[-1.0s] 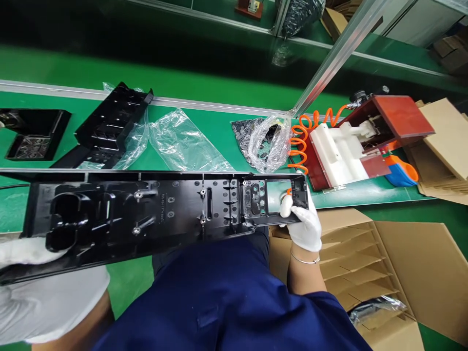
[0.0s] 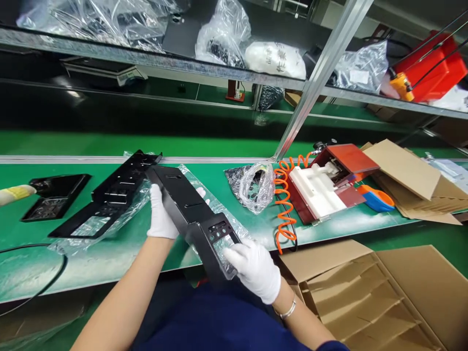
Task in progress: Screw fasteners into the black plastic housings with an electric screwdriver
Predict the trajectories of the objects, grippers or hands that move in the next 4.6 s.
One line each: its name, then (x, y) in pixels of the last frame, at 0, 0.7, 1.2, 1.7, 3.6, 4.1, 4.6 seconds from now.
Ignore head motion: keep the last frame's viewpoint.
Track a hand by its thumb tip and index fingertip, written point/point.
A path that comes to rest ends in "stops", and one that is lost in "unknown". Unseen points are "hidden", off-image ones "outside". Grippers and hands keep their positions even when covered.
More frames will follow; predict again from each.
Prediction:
long black plastic housing: (194, 216) (216, 198) (224, 195) hidden (245, 208) (229, 216) (208, 226)
left hand: (155, 185)/(183, 182) (193, 163)/(197, 167) (199, 155)/(192, 170) unknown
right hand: (233, 260)/(222, 252) (246, 193)/(253, 191) (256, 187)/(261, 186) (251, 199)/(253, 194) unknown

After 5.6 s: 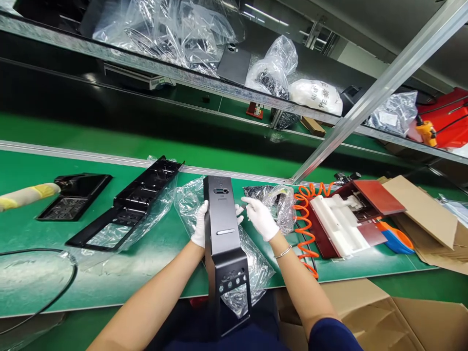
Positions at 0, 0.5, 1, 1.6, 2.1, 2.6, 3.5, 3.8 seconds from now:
long black plastic housing: (225, 246) (225, 248) (228, 249) (227, 252) stops
left hand: (209, 201)/(232, 201) (212, 202)/(237, 205) (216, 205)/(229, 204) (216, 206)/(237, 212) (211, 204)/(234, 207) (212, 206)/(227, 202) (212, 207)/(229, 206) (209, 208)/(222, 203)
right hand: (248, 207)/(241, 199) (249, 197)/(248, 200) (229, 193)/(233, 198) (223, 194)/(224, 196) (233, 188)/(226, 194) (225, 193)/(226, 194) (229, 191)/(229, 194) (223, 191)/(226, 190)

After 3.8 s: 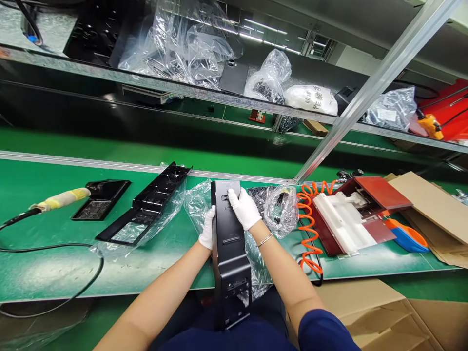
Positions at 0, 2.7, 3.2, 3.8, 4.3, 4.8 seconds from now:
long black plastic housing: (230, 250) (368, 242) stops
left hand: (215, 206)/(227, 202) (257, 230)/(251, 223) (256, 234)/(252, 224) stops

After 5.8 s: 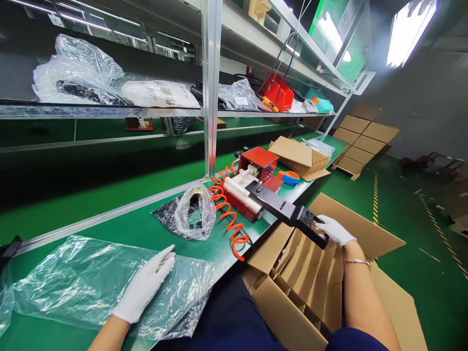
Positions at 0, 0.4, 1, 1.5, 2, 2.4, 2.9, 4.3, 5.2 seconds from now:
long black plastic housing: (285, 210) (296, 212) (192, 264) (6, 268) (57, 241) (112, 186) (121, 197) (112, 199) (99, 229)
left hand: (174, 257)/(172, 247) (175, 255)/(173, 246) (176, 306)/(175, 299) (37, 312)/(22, 324) (55, 290)/(63, 276) (138, 259)/(112, 243) (100, 269)/(116, 246) (130, 261)/(94, 250) (44, 277)/(85, 247)
right hand: (317, 225)/(312, 224) (330, 223)/(324, 218) (203, 192)/(192, 184) (89, 329)/(119, 265) (128, 276)/(132, 256) (138, 257)/(157, 229) (146, 244)/(151, 229) (136, 263)/(158, 228) (135, 273)/(149, 236)

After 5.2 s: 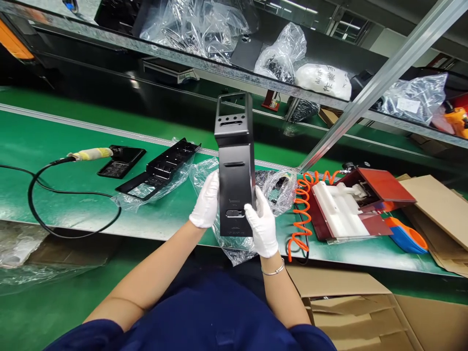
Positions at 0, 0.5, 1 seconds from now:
long black plastic housing: (235, 164) (222, 176) (226, 175)
right hand: (245, 203)/(252, 187) (233, 240)/(231, 208) (229, 222)/(242, 232)

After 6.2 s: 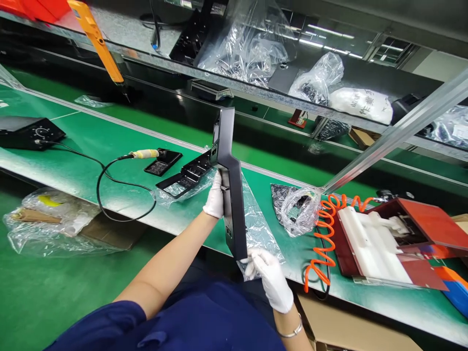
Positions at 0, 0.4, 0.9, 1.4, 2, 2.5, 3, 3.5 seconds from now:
long black plastic housing: (230, 183) (232, 187) (232, 188) (247, 202) (265, 219) (272, 225) (279, 228) (281, 234)
right hand: (252, 252)/(240, 255) (251, 251)/(242, 258) (255, 244)/(248, 238) (273, 240)/(263, 234) (324, 244)/(334, 229) (323, 247)/(327, 241) (332, 255)/(335, 249) (332, 256)/(339, 256)

